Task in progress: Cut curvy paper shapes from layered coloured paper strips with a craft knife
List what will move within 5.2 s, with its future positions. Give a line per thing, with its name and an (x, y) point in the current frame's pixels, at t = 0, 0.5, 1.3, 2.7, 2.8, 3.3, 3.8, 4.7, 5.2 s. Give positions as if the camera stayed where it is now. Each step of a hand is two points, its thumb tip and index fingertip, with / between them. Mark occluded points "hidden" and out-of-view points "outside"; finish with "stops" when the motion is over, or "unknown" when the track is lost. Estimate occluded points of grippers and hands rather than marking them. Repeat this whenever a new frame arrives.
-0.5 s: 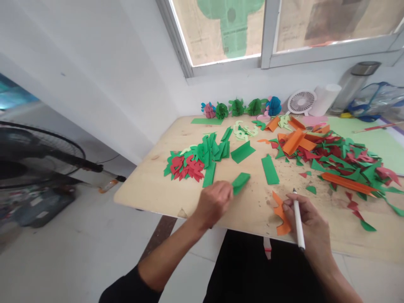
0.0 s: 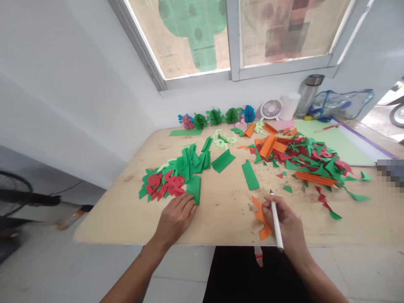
white pen-shaped craft tool: (276, 222) (273, 219) (277, 219) (273, 219) (270, 220) (253, 216) (246, 215) (244, 213) (243, 212)
orange curvy paper template: (262, 218) (259, 215) (262, 215) (257, 215) (255, 216) (244, 212) (239, 207) stops
folded green paper strip: (194, 190) (193, 187) (190, 183) stops
folded green paper strip: (223, 161) (223, 161) (231, 200) (242, 210) stops
left hand: (195, 206)/(197, 206) (200, 181)/(204, 177) (234, 211)/(231, 216) (245, 232)/(248, 232) (246, 232)/(249, 229) (236, 220)/(240, 214) stops
right hand: (263, 207)/(265, 201) (260, 205)/(261, 199) (263, 206)/(265, 199) (258, 206)/(261, 199) (256, 206)/(258, 199) (246, 204)/(245, 199) (243, 203)/(239, 198) stops

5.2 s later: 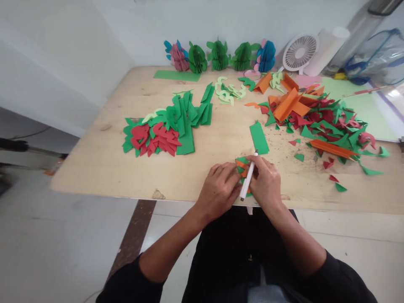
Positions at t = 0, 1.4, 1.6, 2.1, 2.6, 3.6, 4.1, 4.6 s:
white pen-shaped craft tool: (248, 178) (249, 179) (256, 184) (267, 193) (269, 196) stops
right hand: (251, 168)/(244, 162) (250, 166)/(245, 162) (251, 170)/(247, 166) (259, 181)/(253, 175) (259, 183)/(253, 177) stops

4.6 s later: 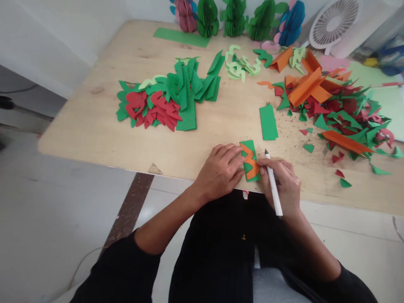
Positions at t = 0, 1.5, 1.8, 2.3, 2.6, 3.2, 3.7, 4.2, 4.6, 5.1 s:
white pen-shaped craft tool: (273, 184) (270, 187) (266, 187) (262, 188) stops
right hand: (263, 170)/(257, 165) (261, 171)/(255, 166) (258, 172)/(252, 166) (256, 174)/(249, 168) (256, 174)/(248, 168) (257, 174)/(247, 167) (257, 174)/(248, 168) (257, 175)/(247, 167) (258, 174)/(249, 170) (257, 174)/(248, 166)

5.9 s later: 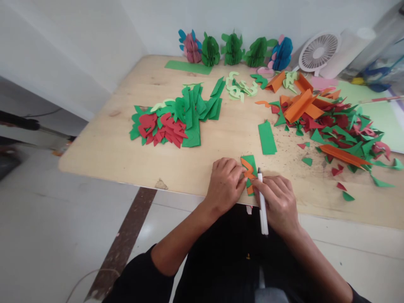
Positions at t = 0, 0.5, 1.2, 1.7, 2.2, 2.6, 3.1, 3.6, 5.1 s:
white pen-shaped craft tool: (262, 203) (262, 203) (263, 203) (262, 203) (263, 203) (262, 203) (263, 202) (262, 202) (273, 161)
right hand: (258, 188)/(248, 179) (259, 188)/(250, 182) (259, 188)/(249, 181) (260, 188)/(251, 184) (258, 188)/(249, 181) (259, 188)/(249, 183) (258, 188)/(249, 178) (257, 188)/(248, 178) (246, 156)/(248, 160)

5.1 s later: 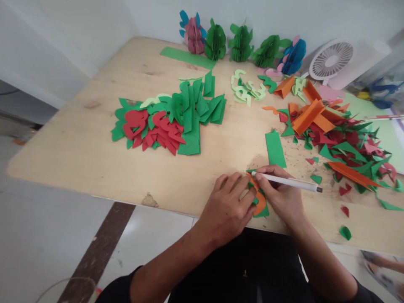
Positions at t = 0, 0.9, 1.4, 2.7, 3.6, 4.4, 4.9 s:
white pen-shaped craft tool: (287, 182) (286, 185) (284, 184) (291, 199) (296, 214) (296, 221) (298, 218)
right hand: (255, 174)/(256, 176) (256, 177)/(255, 179) (255, 177)/(254, 179) (264, 185)/(262, 186) (270, 197)/(267, 196) (269, 202)/(267, 201) (270, 201)/(268, 202)

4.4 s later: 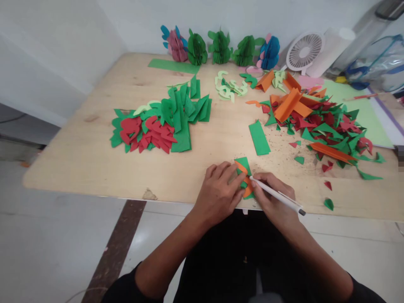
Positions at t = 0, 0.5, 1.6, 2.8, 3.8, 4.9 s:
white pen-shaped craft tool: (278, 195) (279, 192) (287, 199) (287, 212) (286, 221) (284, 213)
right hand: (254, 182)/(253, 183) (254, 181)/(254, 183) (260, 187)/(260, 187) (263, 194)/(260, 195) (262, 199)/(260, 199) (261, 195)/(253, 185)

